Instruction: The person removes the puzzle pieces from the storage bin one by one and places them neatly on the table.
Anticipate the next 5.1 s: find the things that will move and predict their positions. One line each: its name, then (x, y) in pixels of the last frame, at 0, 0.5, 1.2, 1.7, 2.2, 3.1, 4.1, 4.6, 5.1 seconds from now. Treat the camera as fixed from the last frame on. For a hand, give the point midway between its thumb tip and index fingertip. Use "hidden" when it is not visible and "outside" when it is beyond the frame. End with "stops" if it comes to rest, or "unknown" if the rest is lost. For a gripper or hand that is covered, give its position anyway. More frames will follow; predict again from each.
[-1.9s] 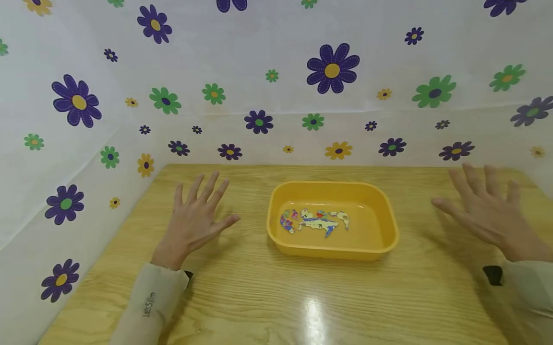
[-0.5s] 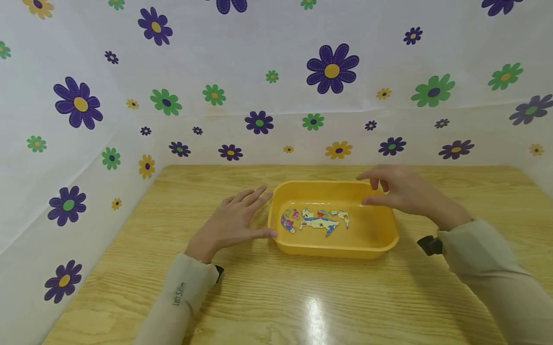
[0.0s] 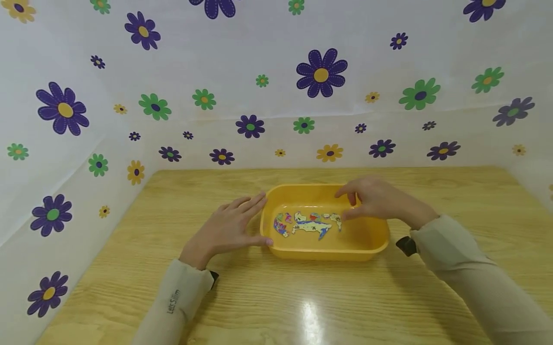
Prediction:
curved cream puzzle piece: (337, 219) (337, 219) (338, 218) (338, 219) (364, 183) (388, 200) stops
right hand: (337, 207) (334, 218) (336, 222) (335, 224) (362, 190) (389, 198) (339, 193) (326, 202) (313, 197)

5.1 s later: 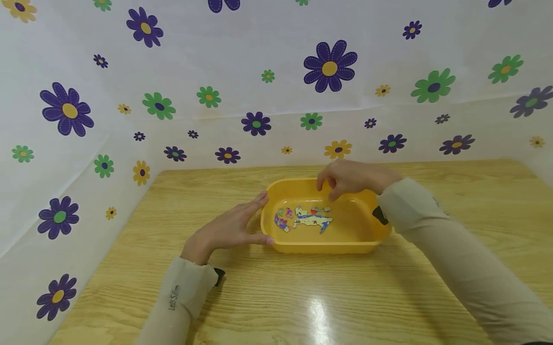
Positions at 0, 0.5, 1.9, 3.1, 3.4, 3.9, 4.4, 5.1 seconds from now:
tiny cream puzzle piece: (327, 210) (327, 210) (332, 191) (382, 175) (396, 180) (410, 190) (415, 198) (415, 199)
right hand: (322, 195) (325, 207) (331, 189) (381, 178) (394, 182) (408, 191) (414, 196) (383, 177)

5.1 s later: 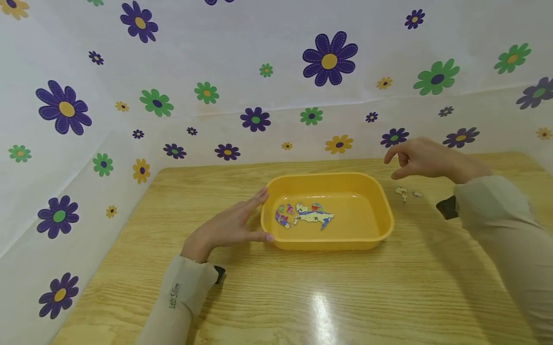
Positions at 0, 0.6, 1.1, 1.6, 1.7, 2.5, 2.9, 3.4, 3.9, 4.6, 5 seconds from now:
right hand: (385, 173) (355, 169) (329, 175) (319, 187) (318, 190) (319, 204) stops

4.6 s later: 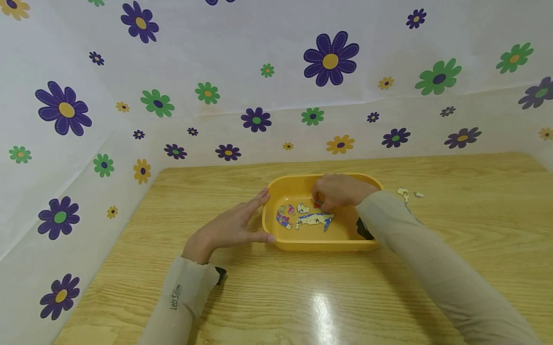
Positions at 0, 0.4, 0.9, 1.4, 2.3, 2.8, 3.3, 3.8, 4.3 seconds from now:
red and teal puzzle piece: (317, 205) (317, 203) (317, 194) (327, 180) (362, 173) (387, 175) (410, 180) (429, 188) (430, 193)
right hand: (320, 206) (319, 206) (318, 195) (329, 183) (361, 177) (383, 179) (405, 183) (425, 192) (427, 191)

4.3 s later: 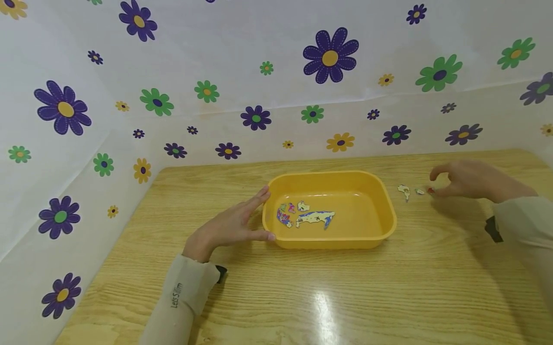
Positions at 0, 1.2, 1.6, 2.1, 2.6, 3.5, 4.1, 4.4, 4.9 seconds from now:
cream puzzle piece with dark spots: (303, 207) (303, 207) (303, 207) (303, 207) (303, 207) (303, 207) (301, 206) (295, 201) (301, 189)
right hand: (428, 189) (344, 174) (326, 176) (312, 187) (304, 200) (303, 209) (302, 207) (298, 200) (302, 189)

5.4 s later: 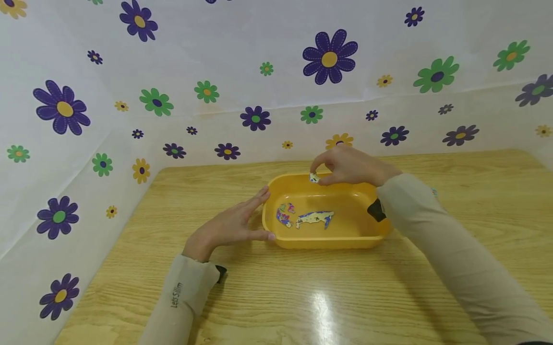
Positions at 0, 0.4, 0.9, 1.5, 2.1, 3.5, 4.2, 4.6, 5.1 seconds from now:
cream puzzle piece with dark spots: (314, 178) (329, 173) (346, 171) (375, 170) (410, 173) (443, 188) stops
right hand: (315, 179) (329, 174) (346, 174) (373, 173) (407, 174) (442, 187) (425, 172) (404, 164) (374, 161)

